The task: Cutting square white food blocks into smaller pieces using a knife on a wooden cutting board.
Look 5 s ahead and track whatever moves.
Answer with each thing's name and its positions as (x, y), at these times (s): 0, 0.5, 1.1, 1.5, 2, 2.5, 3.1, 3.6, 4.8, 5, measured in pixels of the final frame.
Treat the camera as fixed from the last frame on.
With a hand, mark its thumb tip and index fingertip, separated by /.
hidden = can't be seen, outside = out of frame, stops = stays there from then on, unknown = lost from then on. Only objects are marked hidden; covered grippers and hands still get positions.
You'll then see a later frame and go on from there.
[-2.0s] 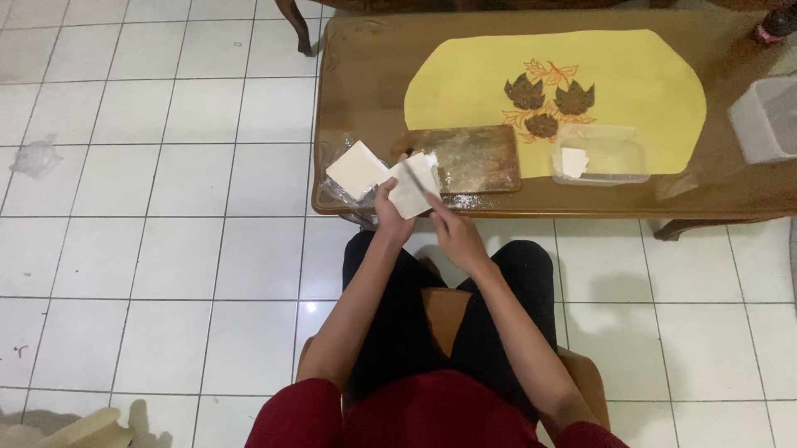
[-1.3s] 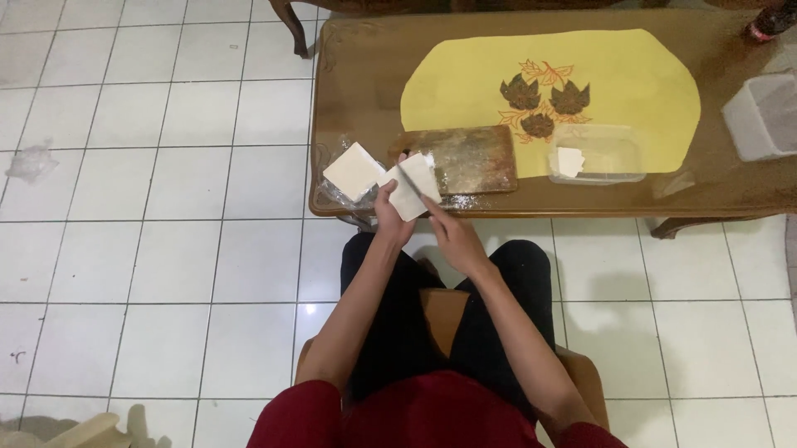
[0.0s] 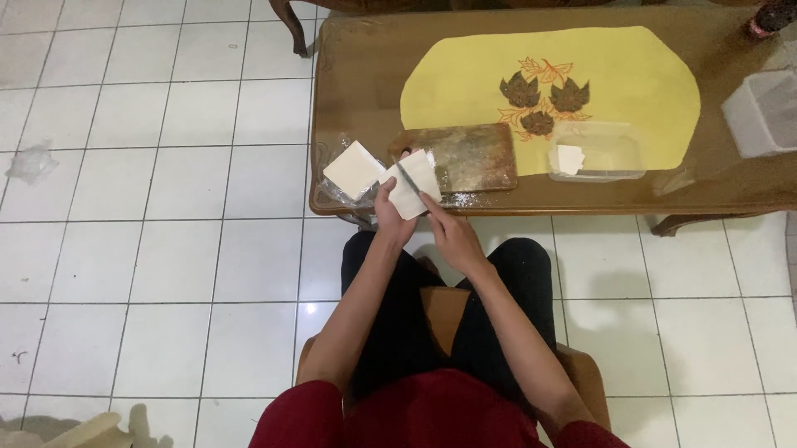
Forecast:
knife with black handle: (418, 193) (417, 193) (431, 185) (427, 190) (433, 187) (431, 186) (424, 193) (430, 191) (422, 196) (436, 188)
right hand: (432, 218)/(418, 193) (430, 219)/(417, 197) (443, 210)/(434, 187) (437, 214)/(427, 191) (442, 209)/(433, 186) (441, 211)/(432, 187) (438, 219)/(426, 195) (442, 217)/(432, 194) (434, 220)/(421, 196) (445, 215)/(435, 191)

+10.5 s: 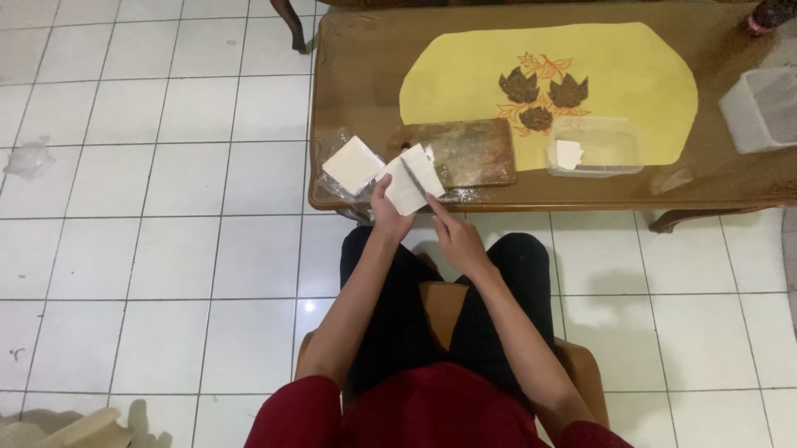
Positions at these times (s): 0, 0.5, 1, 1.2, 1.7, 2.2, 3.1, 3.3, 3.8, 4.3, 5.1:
knife with black handle: (425, 193) (420, 200) (424, 190) (422, 192) (422, 191) (439, 182) (416, 195) (435, 181) (420, 189) (442, 184) (440, 184)
right hand: (439, 219)/(428, 196) (433, 223)/(422, 199) (439, 217)/(427, 192) (435, 219)/(423, 196) (438, 221)/(423, 192) (448, 206)/(439, 182) (431, 218)/(418, 199) (445, 206)/(437, 182) (432, 215)/(421, 192) (441, 205)/(434, 177) (448, 206)/(441, 183)

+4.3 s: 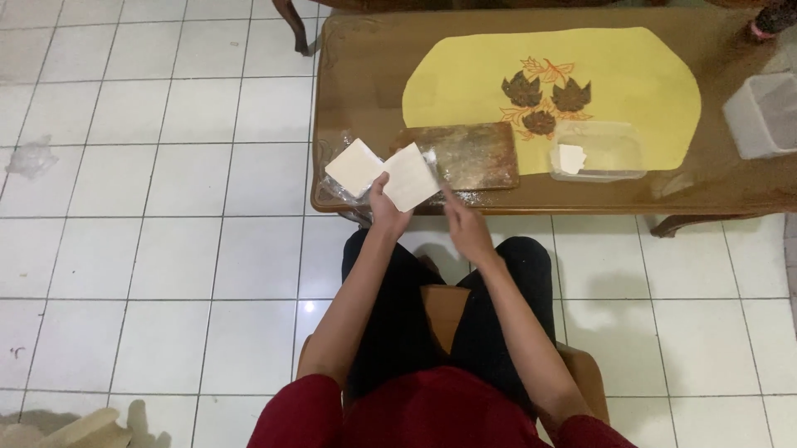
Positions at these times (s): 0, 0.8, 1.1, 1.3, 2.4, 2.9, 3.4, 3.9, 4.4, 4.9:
white square food block: (408, 177) (408, 176) (407, 177) (415, 180) (424, 188) (414, 176) (407, 176) stops
knife with black handle: (443, 185) (441, 186) (440, 187) (453, 187) (445, 128) (410, 196) (414, 191) (427, 183) (414, 188) (433, 179)
left hand: (387, 164)/(399, 156) (389, 163)/(398, 156) (388, 165)/(398, 157) (394, 162)/(405, 155) (403, 175)/(422, 166) (397, 174)/(407, 164) (390, 169)/(397, 150) (383, 167)/(396, 149) (385, 171)/(395, 150) (384, 175)/(384, 145)
right hand: (443, 207)/(436, 179) (449, 208)/(442, 185) (448, 210)/(442, 186) (444, 201)/(468, 174) (438, 152)/(452, 103) (420, 221)/(409, 199) (429, 218)/(416, 195) (435, 210)/(425, 185) (428, 217)/(417, 192) (441, 202)/(433, 178)

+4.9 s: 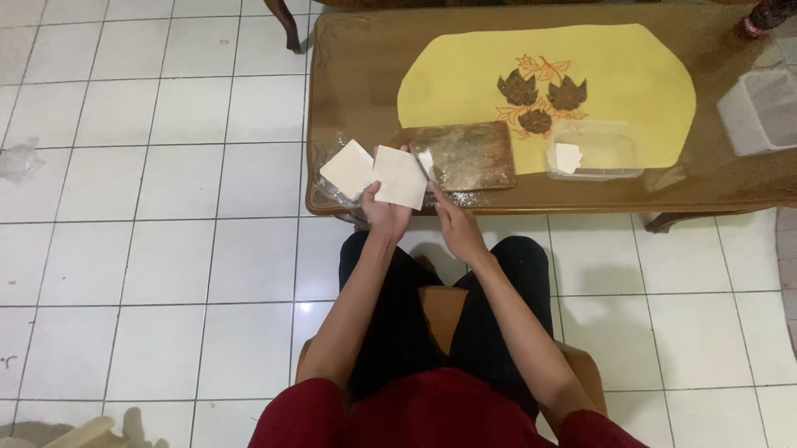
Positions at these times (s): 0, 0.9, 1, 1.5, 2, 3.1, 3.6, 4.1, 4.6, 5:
knife with black handle: (430, 182) (427, 185) (413, 195) (424, 192) (445, 182) (433, 186) (425, 193) (421, 195) (444, 184) (448, 182)
left hand: (380, 178)/(380, 147) (380, 170)/(390, 152) (383, 165)/(395, 149) (385, 168)/(394, 151) (384, 171)/(393, 153) (385, 181)/(393, 164) (382, 174)/(393, 156) (385, 178)/(394, 157) (386, 176)/(395, 158) (387, 176)/(401, 157)
right hand: (439, 205)/(430, 180) (438, 211)/(428, 188) (429, 222)/(417, 200) (436, 221)/(424, 194) (451, 206)/(443, 178) (443, 210)/(435, 187) (437, 218)/(426, 196) (436, 220)/(424, 197) (451, 205)/(445, 181) (453, 202)/(447, 178)

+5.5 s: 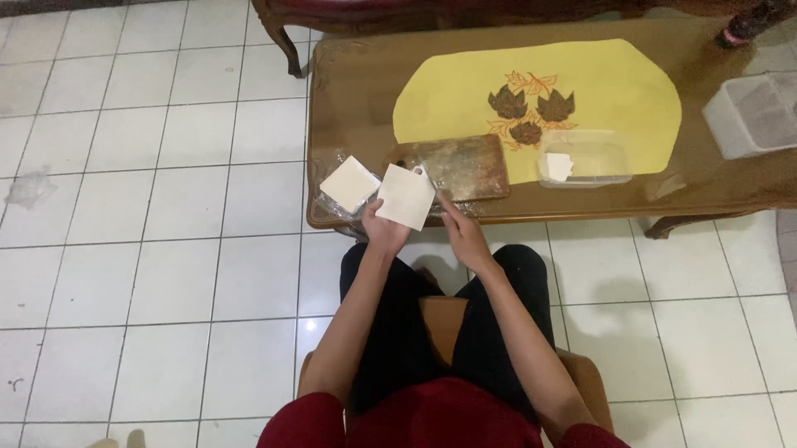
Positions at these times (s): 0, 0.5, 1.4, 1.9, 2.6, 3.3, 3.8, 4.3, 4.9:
white square food block: (406, 197) (412, 197) (415, 208) (412, 205) (439, 206) (468, 170) stops
knife with black handle: (436, 189) (457, 199) (436, 217) (422, 225) (478, 208) (502, 158) (504, 166) (477, 175) (471, 173)
left hand: (384, 189)/(399, 171) (392, 184)/(403, 170) (392, 189)/(413, 173) (394, 200)/(407, 166) (428, 195)/(434, 189) (436, 175)/(428, 162) (460, 221)/(468, 209) (465, 190)/(465, 170) (462, 184)/(463, 168)
right hand: (445, 211)/(438, 188) (438, 212)/(466, 187) (424, 239)/(434, 202) (430, 239)/(429, 224) (459, 222)/(466, 219) (489, 181)/(500, 165) (492, 183)/(508, 168) (477, 187)/(476, 169) (472, 187)/(470, 167)

